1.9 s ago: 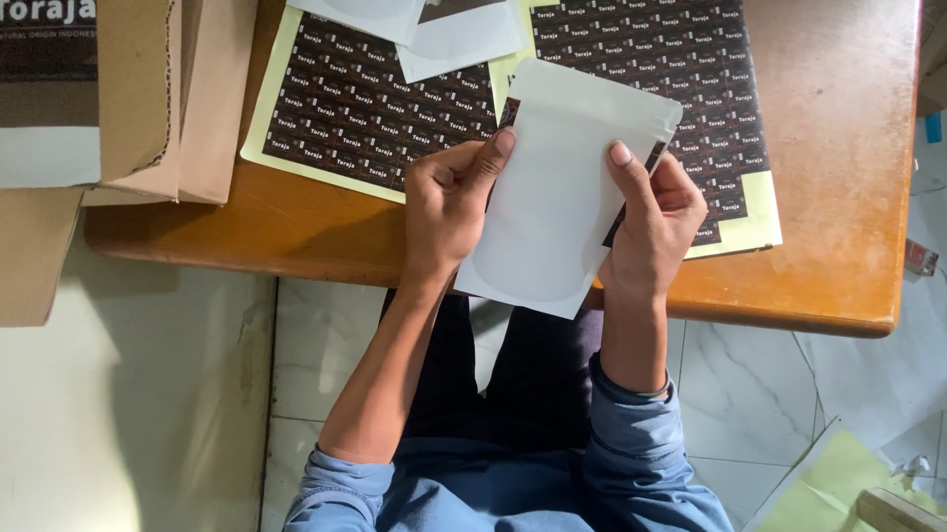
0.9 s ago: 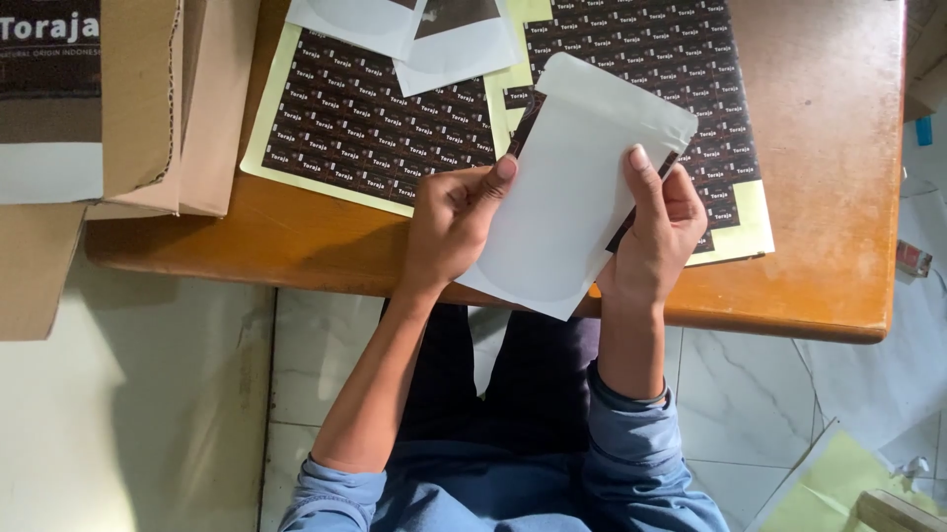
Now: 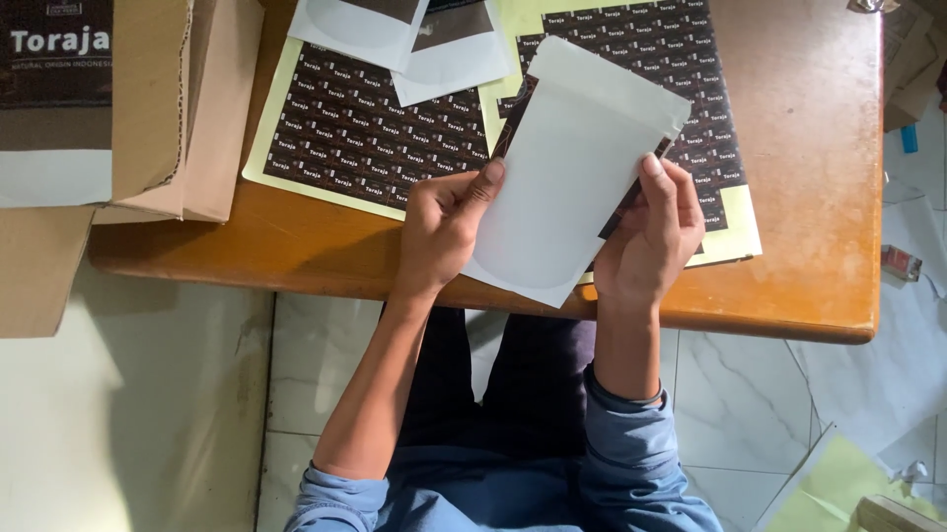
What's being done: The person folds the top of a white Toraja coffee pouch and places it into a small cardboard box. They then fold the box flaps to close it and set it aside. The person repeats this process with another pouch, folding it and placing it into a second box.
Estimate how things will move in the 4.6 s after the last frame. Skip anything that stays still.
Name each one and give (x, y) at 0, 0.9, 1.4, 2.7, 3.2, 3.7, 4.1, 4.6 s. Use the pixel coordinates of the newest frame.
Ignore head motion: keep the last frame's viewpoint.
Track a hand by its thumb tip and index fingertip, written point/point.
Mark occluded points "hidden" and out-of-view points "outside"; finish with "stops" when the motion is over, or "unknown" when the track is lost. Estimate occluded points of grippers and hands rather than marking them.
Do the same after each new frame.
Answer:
white Toraja coffee pouch: (570, 173) (561, 158) (551, 165) (512, 138) (527, 119) (527, 105) (524, 99) (548, 96)
left hand: (497, 167)/(481, 232) (485, 156)/(475, 224) (467, 177)/(479, 230) (440, 161)/(464, 209) (528, 214)/(490, 155) (531, 224)/(471, 137) (502, 195)/(483, 148) (504, 216)/(505, 184)
right hand: (657, 170)/(646, 168) (625, 167)/(615, 167) (615, 191)/(610, 190) (539, 225)/(554, 210) (539, 221)/(561, 199) (582, 210)/(569, 213) (562, 211)/(557, 215) (615, 213)/(590, 214)

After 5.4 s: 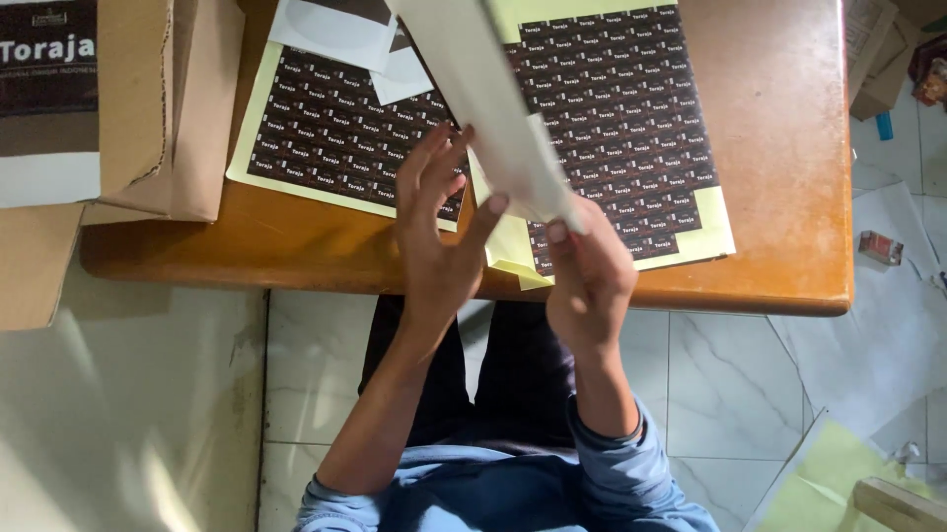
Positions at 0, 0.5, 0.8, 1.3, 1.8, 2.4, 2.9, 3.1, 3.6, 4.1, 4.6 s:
white Toraja coffee pouch: (481, 89) (375, 124) (313, 142) outside outside outside (336, 167) (456, 187) (505, 187) stops
small cardboard box with creased flaps: (65, 121) (65, 121) (65, 121) (65, 121) (65, 121) (178, 65) (464, 136) (534, 172) (551, 186) (542, 185) (542, 171)
left hand: (509, 198)/(467, 128) (461, 266)/(438, 214) (334, 294)/(316, 269) outside outside (129, 263)/(55, 210) (414, 282)/(412, 278) (543, 319)/(511, 306) (522, 434)/(521, 259) (456, 379)/(456, 277) (478, 255)/(415, 187)
right hand: (563, 226)/(547, 200) (443, 264)/(426, 237) (390, 289)/(394, 266) (121, 223)/(74, 227) (31, 170)/(4, 153) (157, 144)/(211, 21) (562, 230)/(585, 130) (648, 269)/(670, 170) (683, 265)/(699, 208) (589, 280)/(642, 182) (589, 254)/(627, 171)

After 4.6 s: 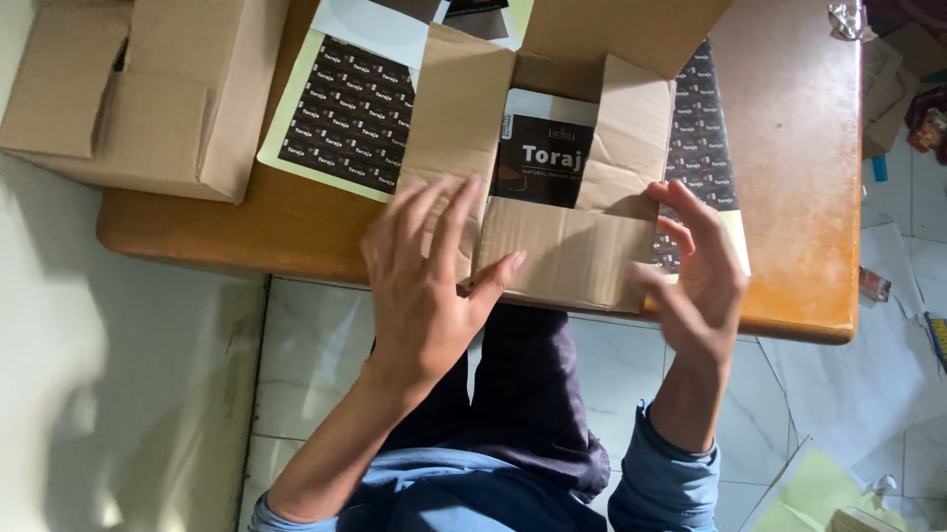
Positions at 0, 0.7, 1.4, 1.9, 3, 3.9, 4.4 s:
small cardboard box with creased flaps: (570, 180) (577, 178) (576, 170) (583, 166) (617, 200) (607, 207) (601, 208)
left hand: (521, 257)/(471, 184) (600, 231)/(597, 206) (617, 6)/(626, 10) outside (705, 82)/(628, 96) (684, 76)/(585, 115) (682, 145)/(601, 152)
right hand: (632, 265)/(677, 187) (636, 224)/(650, 178) (606, 129)/(633, 116) (658, 79)/(664, 28) (728, 75)/(723, 52) (704, 316)/(677, 220) (677, 325)/(689, 171)

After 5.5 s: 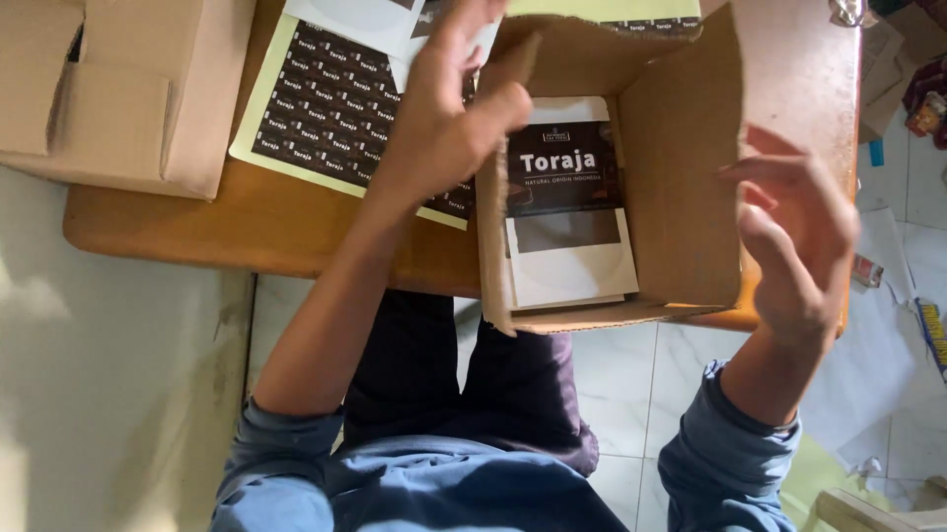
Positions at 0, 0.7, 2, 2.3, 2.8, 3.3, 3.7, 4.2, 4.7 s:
small cardboard box with creased flaps: (599, 189) (580, 189) (578, 202) (581, 197) (579, 197) (573, 195) (579, 199) (572, 195) (572, 187)
left hand: (526, 99)/outside (500, 113)/(513, 22) (543, 352)/(622, 140) (542, 288)/(599, 68) (554, 222)/(553, 41) (543, 176)/(530, 25) (574, 185)/(616, 128) (582, 222)/(611, 139) (553, 27)/outside
right hand: (748, 218)/(726, 174) (728, 249)/(750, 159) (665, 222)/(707, 127) (659, 230)/(699, 131) (621, 257)/(610, 202) (624, 276)/(640, 196) (614, 262)/(607, 211) (608, 228)/(610, 190) (588, 121)/(602, 71)

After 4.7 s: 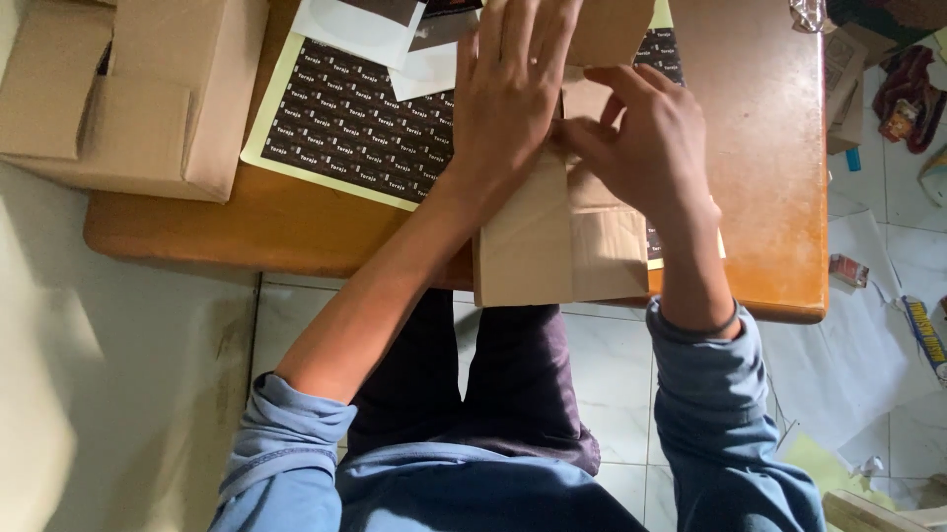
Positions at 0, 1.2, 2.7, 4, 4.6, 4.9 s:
small cardboard box with creased flaps: (559, 180) (573, 198) (573, 162) (549, 177) (530, 164) (567, 128)
left hand: (536, 35)/outside (556, 115)/(611, 81) (542, 94)/(497, 44) (417, 211)/(404, 127) (361, 173)/(371, 121) (360, 148)/(386, 125)
right hand: (572, 119)/(583, 74) (589, 149)/(579, 107) (646, 272)/(729, 230) (720, 242)/(675, 241) (652, 239)/(703, 224) (561, 239)/(596, 193)

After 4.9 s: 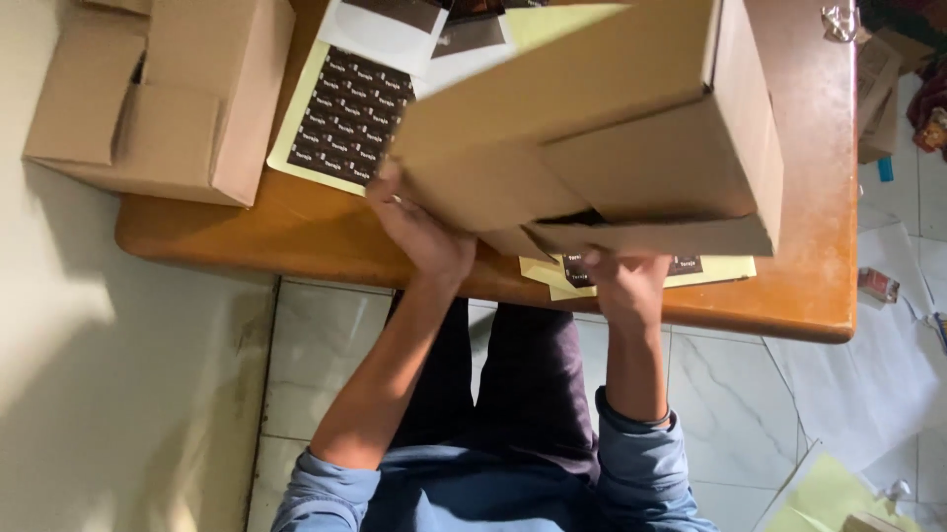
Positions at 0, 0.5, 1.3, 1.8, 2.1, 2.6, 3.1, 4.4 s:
small cardboard box with creased flaps: (592, 140) (592, 155) (584, 169) (483, 114) (309, 85) (62, 81) (56, 78) (71, 28)
left hand: (386, 158)/(412, 136) (439, 159)/(470, 118) (467, 227)/(475, 162) (381, 176)/(354, 96) (266, 263)/(151, 155) (58, 202)/outside (120, 194)/outside outside
right hand: (581, 250)/(618, 205) (594, 254)/(637, 196) (576, 279)/(595, 234) (510, 260)/(565, 151) (407, 201)/(434, 121) (179, 152)/(193, 119) (187, 192)/(194, 125) (525, 32)/outside

